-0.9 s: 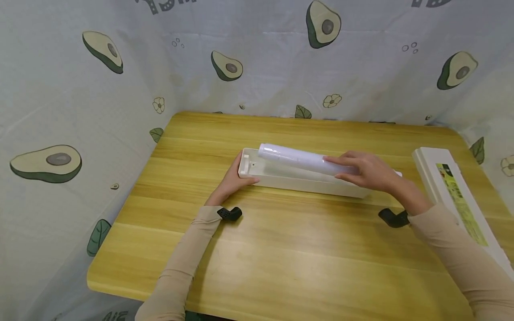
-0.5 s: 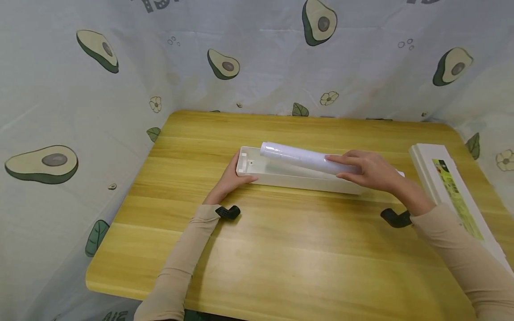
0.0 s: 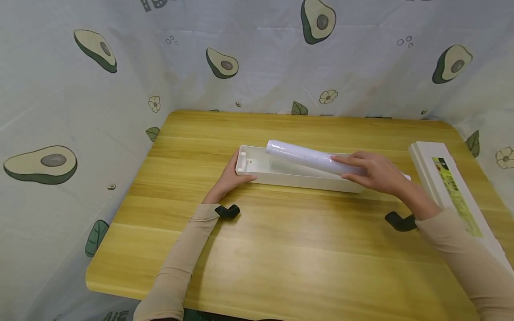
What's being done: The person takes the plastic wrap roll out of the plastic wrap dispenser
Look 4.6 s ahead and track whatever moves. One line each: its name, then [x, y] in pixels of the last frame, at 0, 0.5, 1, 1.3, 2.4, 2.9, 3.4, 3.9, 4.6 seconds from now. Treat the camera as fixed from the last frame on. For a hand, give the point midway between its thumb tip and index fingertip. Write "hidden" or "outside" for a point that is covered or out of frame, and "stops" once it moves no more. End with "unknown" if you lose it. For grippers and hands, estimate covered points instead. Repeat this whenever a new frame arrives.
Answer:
white plastic wrap roll: [337, 163] [342, 163] [350, 164] [354, 165] [372, 163] [381, 164] [386, 162] [394, 164] [400, 167]
right hand: [350, 169] [355, 169] [364, 169] [368, 169] [388, 168] [397, 168] [404, 166] [411, 166] [417, 168]

